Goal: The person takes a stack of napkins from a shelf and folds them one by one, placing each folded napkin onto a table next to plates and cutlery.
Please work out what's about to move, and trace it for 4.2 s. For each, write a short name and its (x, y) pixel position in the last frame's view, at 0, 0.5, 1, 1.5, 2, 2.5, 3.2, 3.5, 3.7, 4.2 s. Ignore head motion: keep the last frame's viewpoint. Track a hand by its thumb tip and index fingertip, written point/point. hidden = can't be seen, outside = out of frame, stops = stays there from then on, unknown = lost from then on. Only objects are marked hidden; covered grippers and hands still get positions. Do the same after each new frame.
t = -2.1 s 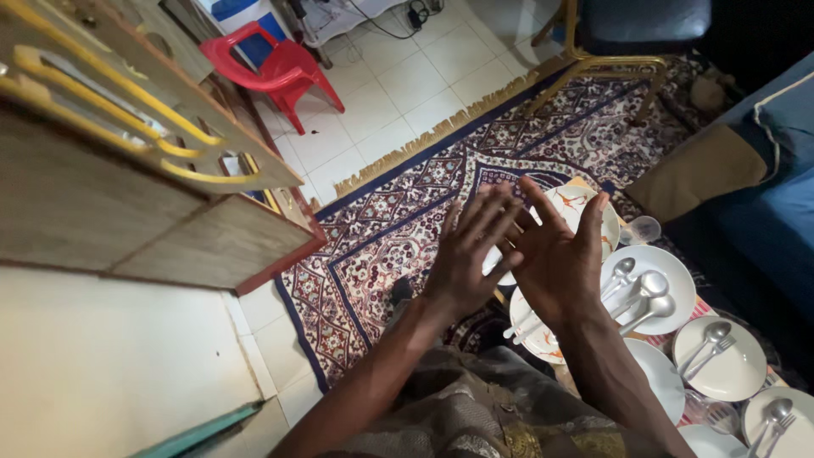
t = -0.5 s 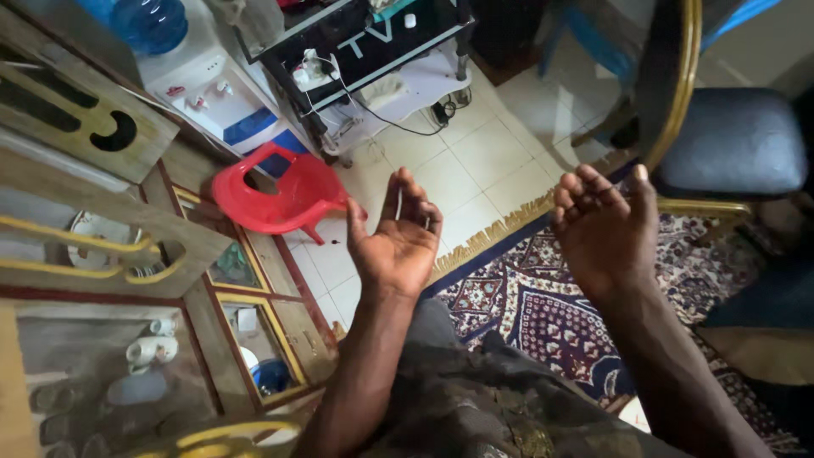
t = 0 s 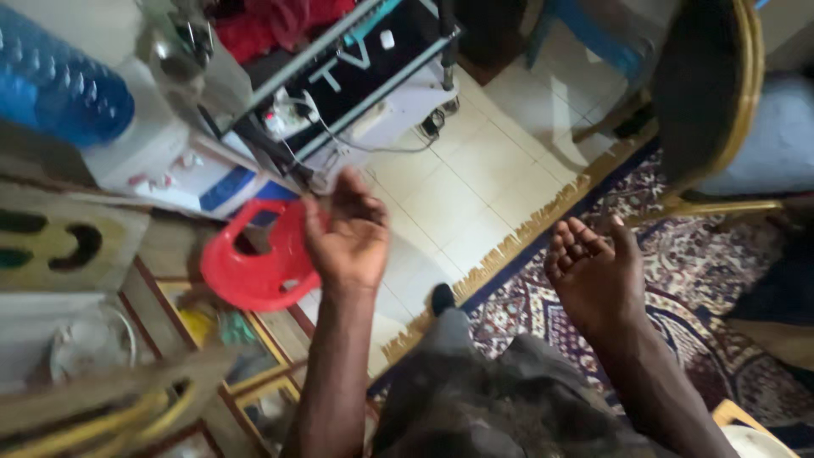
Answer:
left hand: (304, 197)/(339, 175) (462, 132)/(449, 113) (413, 86)/(396, 66) (402, 90)/(393, 74) (358, 25)/(365, 34) outside/(344, 2) outside outside/(342, 9) outside outside
right hand: (617, 216)/(573, 221) (511, 60)/(497, 62) (426, 73)/(413, 42) (421, 75)/(412, 58) (412, 68)/(414, 63) stops

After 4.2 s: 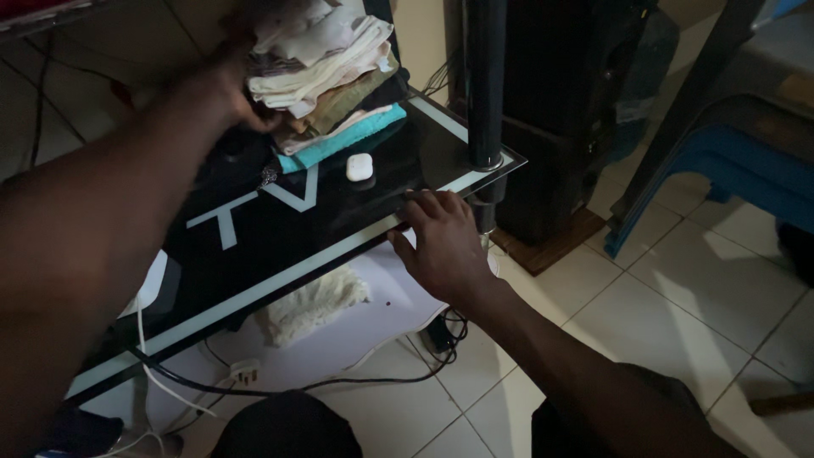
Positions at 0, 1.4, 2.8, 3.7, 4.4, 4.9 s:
stack of folded cloth napkins: (318, 57) (319, 76) hidden hidden hidden hidden
pink and white patterned napkin: hidden (263, 34) outside hidden hidden hidden
left hand: (276, 29)/(282, 66) (237, 83)/(277, 64) unknown
right hand: (392, 236)/(402, 215) (390, 204)/(408, 186) unknown

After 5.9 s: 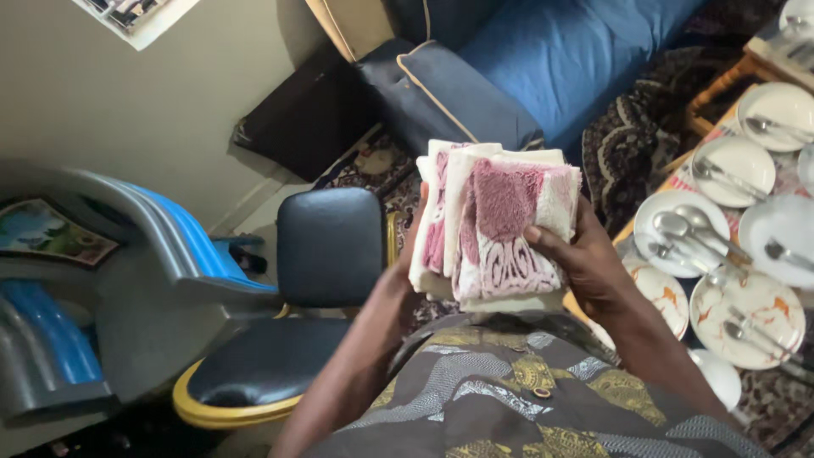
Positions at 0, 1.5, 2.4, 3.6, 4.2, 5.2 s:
stack of folded cloth napkins: (493, 226) (465, 45) outside stops
pink and white patterned napkin: (515, 229) (468, 72) outside outside outside outside
left hand: (420, 184)/(480, 178) (451, 89)/(431, 89) outside outside outside outside
right hand: (528, 228)/(545, 186) (472, 83)/(495, 70) (454, 25)/(464, 6) outside outside/(578, 5) outside

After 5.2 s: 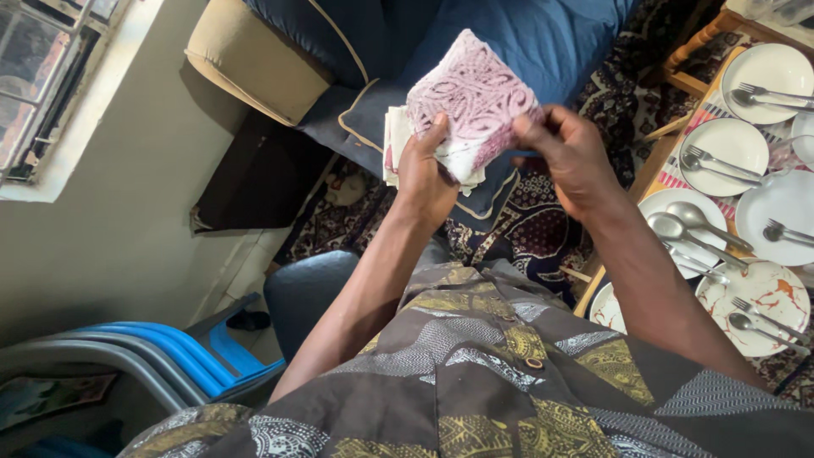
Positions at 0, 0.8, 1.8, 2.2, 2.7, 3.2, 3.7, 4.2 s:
pink and white patterned napkin: (471, 104) (466, 124) (566, 177) (574, 241) (546, 301) (516, 411) outside outside
left hand: (442, 116)/(459, 103) (405, 110)/(452, 94) (549, 175)/(542, 157) (565, 198)/(546, 194) (535, 266)/(521, 259) (491, 402)/(492, 358) outside/(612, 414) outside/(670, 437)
right hand: (524, 123)/(521, 127) (494, 181)/(496, 147) (622, 143)/(595, 154) (627, 197)/(605, 227) (581, 294)/(568, 280) (538, 415)/(540, 399) outside outside

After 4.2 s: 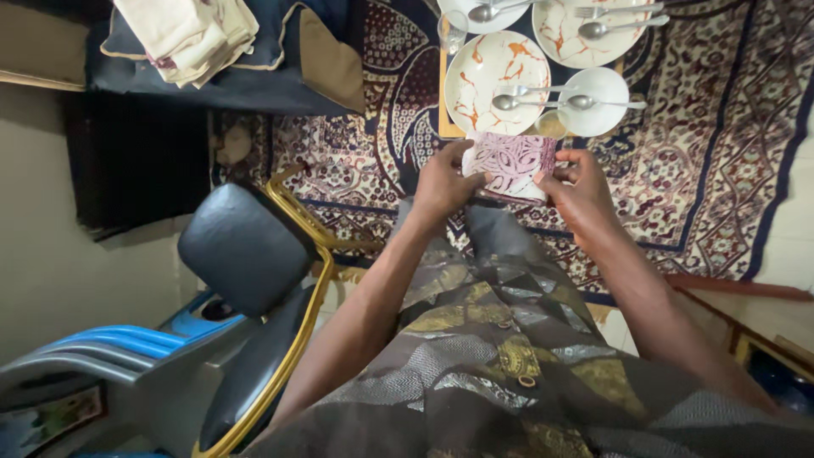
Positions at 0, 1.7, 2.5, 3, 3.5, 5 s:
pink and white patterned napkin: (511, 165) hidden hidden (508, 47) stops
left hand: (488, 178)/(469, 143) (491, 90)/(482, 74) unknown

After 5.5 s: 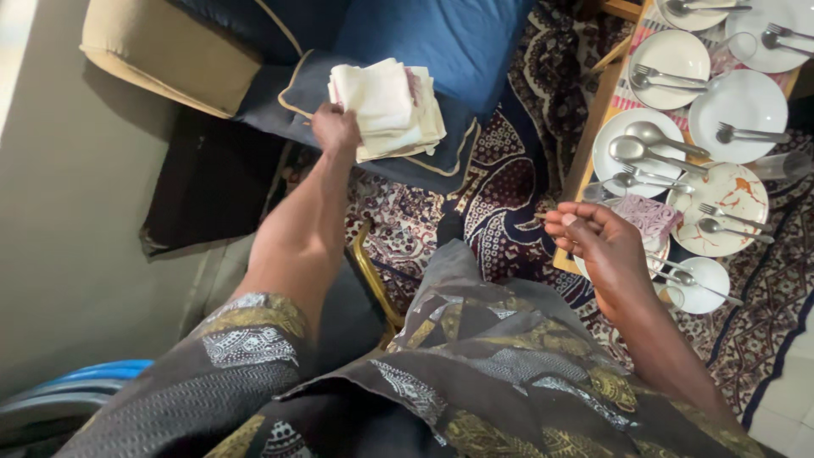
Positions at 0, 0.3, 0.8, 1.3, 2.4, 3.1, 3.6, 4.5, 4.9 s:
white cloth napkin: (374, 97) (381, 88) (488, 126) (479, 142) (473, 132) (530, 132) (539, 132) (545, 154) (583, 163)
left hand: (350, 113)/(344, 110) (381, 109)/(379, 111) (467, 172)/(450, 131) (458, 143)/(462, 129) (434, 128)/(471, 117) (446, 142)/(470, 138) (457, 146)/(470, 139) (528, 154)/(533, 139) (536, 170)/(513, 155)
right hand: (570, 217)/(561, 210) (528, 188)/(519, 181) (498, 134)/(484, 131) (490, 148)/(511, 111) (487, 192)/(487, 151) (577, 129)/(591, 111) (590, 143)/(620, 110) (609, 131)/(609, 150) (619, 145)/(636, 178)

